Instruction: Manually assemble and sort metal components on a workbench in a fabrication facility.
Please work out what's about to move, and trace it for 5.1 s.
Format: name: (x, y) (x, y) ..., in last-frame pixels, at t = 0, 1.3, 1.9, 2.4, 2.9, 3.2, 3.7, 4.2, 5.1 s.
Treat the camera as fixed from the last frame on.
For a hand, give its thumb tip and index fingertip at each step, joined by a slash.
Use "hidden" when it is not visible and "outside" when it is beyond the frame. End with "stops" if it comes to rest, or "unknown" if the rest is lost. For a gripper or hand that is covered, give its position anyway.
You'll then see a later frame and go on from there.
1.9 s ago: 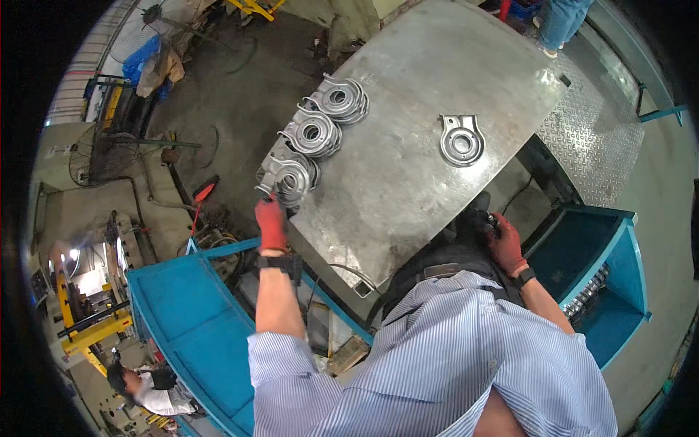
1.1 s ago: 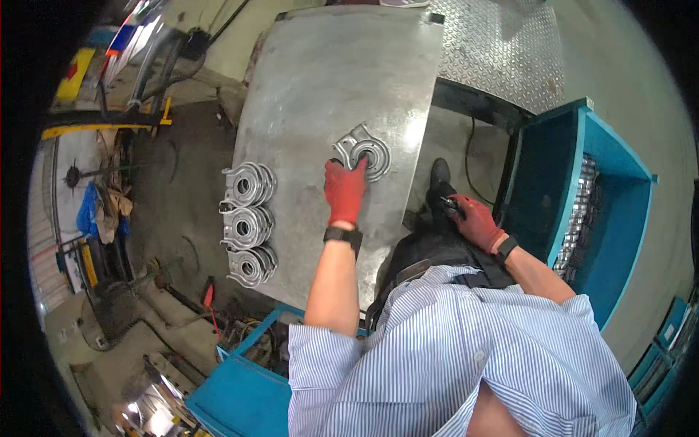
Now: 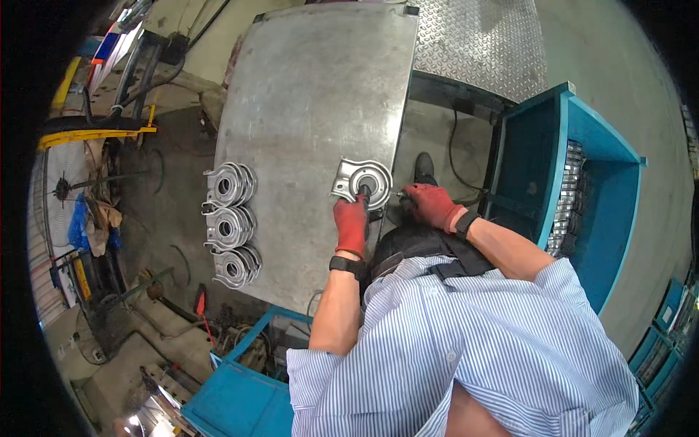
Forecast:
stamped metal ring bracket: (364, 184) (287, 256) (279, 262) stops
stamped metal ring bracket: hidden hidden hidden (153, 1) outside (306, 89) (345, 146) (341, 145) (355, 207)
small handheld deburring tool: (406, 197) (438, 183) (466, 117) (496, 112) (463, 108) (460, 133) (456, 179) (455, 172) (404, 206)
left hand: (366, 193)/(360, 199) (292, 259)/(284, 271) (178, 16)/(153, 23) (170, 13)/(146, 8) (190, 10)/outside (308, 102)/(302, 93) (332, 162)/(320, 166) (333, 149)/(321, 147) (360, 210)/(361, 216)
right hand: (417, 207)/(410, 190) (445, 191)/(438, 177) (469, 124)/(467, 112) (501, 117)/(501, 110) (472, 121)/(472, 110) (464, 147)/(463, 131) (456, 187)/(456, 171) (458, 182)/(455, 166) (413, 213)/(404, 198)

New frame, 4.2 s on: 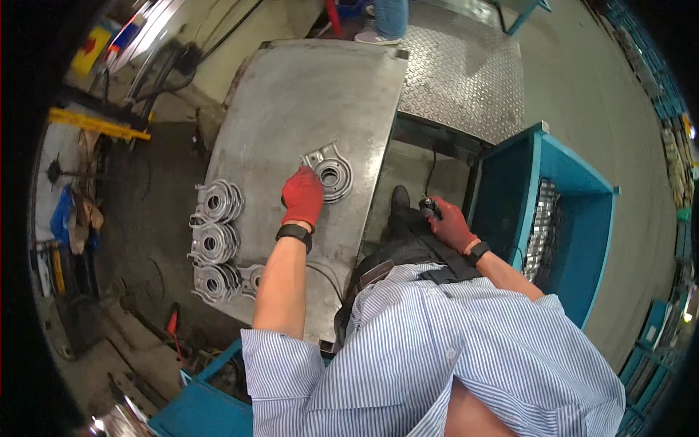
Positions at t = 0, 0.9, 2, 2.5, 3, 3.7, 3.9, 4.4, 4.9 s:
stamped metal ring bracket: (329, 175) (336, 234) (339, 230) (339, 232) (338, 234) (339, 231) (338, 233) (263, 286) (257, 284)
small handheld deburring tool: (431, 206) (382, 236) (384, 241) (379, 237) (379, 237) (378, 234) (375, 235) (385, 229) (397, 224)
left hand: (320, 179)/(310, 175) (341, 237)/(342, 243) (342, 236)/(338, 249) (342, 238)/(337, 247) (342, 240)/(339, 242) (342, 239)/(339, 242) (341, 244)/(338, 250) (261, 292)/(268, 293) (288, 247)/(271, 244)
right hand: (433, 216)/(432, 201) (390, 243)/(382, 229) (395, 247)/(387, 233) (391, 246)/(383, 231) (391, 248)/(384, 234) (392, 245)/(382, 229) (389, 245)/(379, 229) (393, 237)/(386, 222) (405, 234)/(399, 219)

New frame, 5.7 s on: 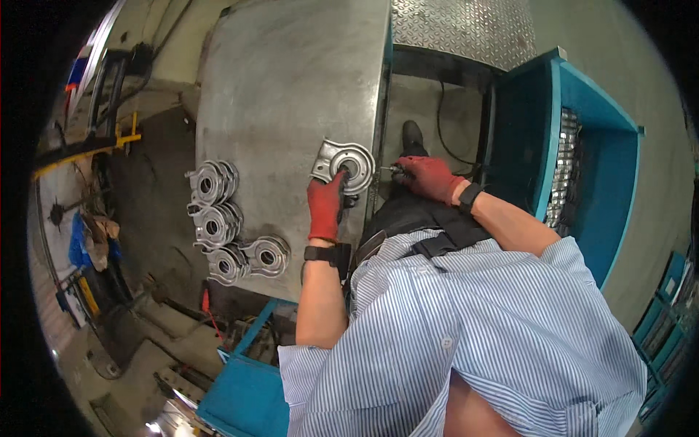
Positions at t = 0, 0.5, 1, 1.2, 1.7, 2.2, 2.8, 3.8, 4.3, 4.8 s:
stamped metal ring bracket: (346, 168) (346, 172) (347, 171) (346, 171) (347, 171) (349, 170) (282, 262) (264, 264) stops
small handheld deburring tool: (396, 169) (392, 174) (390, 172) (389, 172) (390, 174) (392, 171) (397, 167) (433, 123) (473, 91) (493, 103)
left hand: (348, 171)/(338, 175) (348, 177)/(342, 180) (349, 177)/(340, 180) (348, 176)/(339, 181) (349, 176)/(339, 181) (352, 176)/(343, 177) (283, 274)/(288, 273) (166, 76)/(148, 82) unknown
right hand: (408, 180)/(403, 162) (404, 187)/(398, 169) (407, 183)/(395, 167) (407, 183)/(394, 167) (405, 184)/(396, 170) (403, 180)/(396, 165) (406, 173)/(396, 159) (439, 133)/(436, 117) (477, 93)/(478, 89) (494, 107)/(495, 102)

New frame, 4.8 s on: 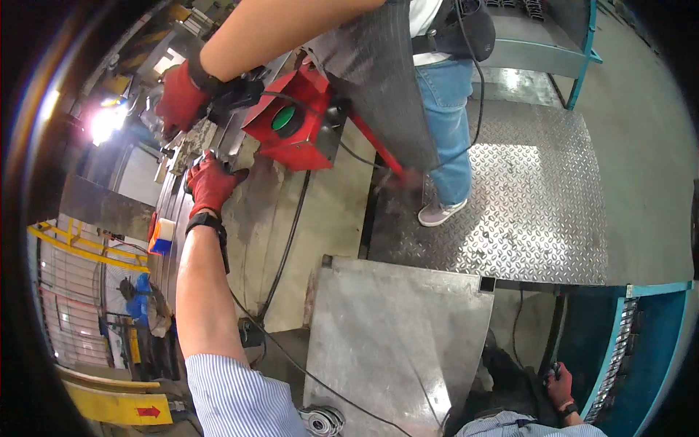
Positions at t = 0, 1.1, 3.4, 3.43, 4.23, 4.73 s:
stamped metal ring bracket: (203, 165) (398, 416) outside stops
small handheld deburring tool: (555, 370) (530, 356) (457, 436) stops
left hand: (252, 175)/(211, 150) (415, 411)/(419, 405) (427, 435)/outside stops
right hand: (554, 374)/(557, 368) (529, 360)/(525, 351) outside/(461, 434) stops

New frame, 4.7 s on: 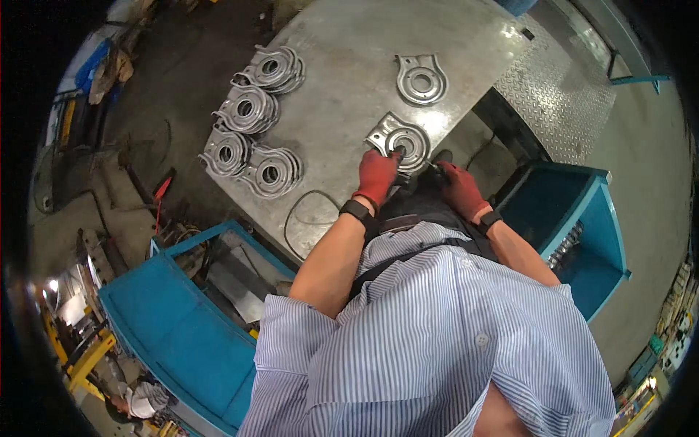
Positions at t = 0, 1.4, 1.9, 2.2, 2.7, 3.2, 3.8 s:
stamped metal ring bracket: (401, 145) (274, 169) stops
stamped metal ring bracket: (421, 81) (421, 81) (414, 98) (399, 146) stops
small handheld deburring tool: (438, 168) (463, 177) (467, 181) (445, 177) (433, 177) stops
left hand: (403, 153)/(388, 160) (401, 96)/(375, 85) (415, 102)/(402, 99) (399, 151)/(389, 148) (400, 155)/(391, 155) stops
right hand: (445, 185)/(443, 166) (464, 189)/(466, 171) (466, 194)/(472, 177) (449, 191)/(450, 173) (441, 193)/(439, 174) stops

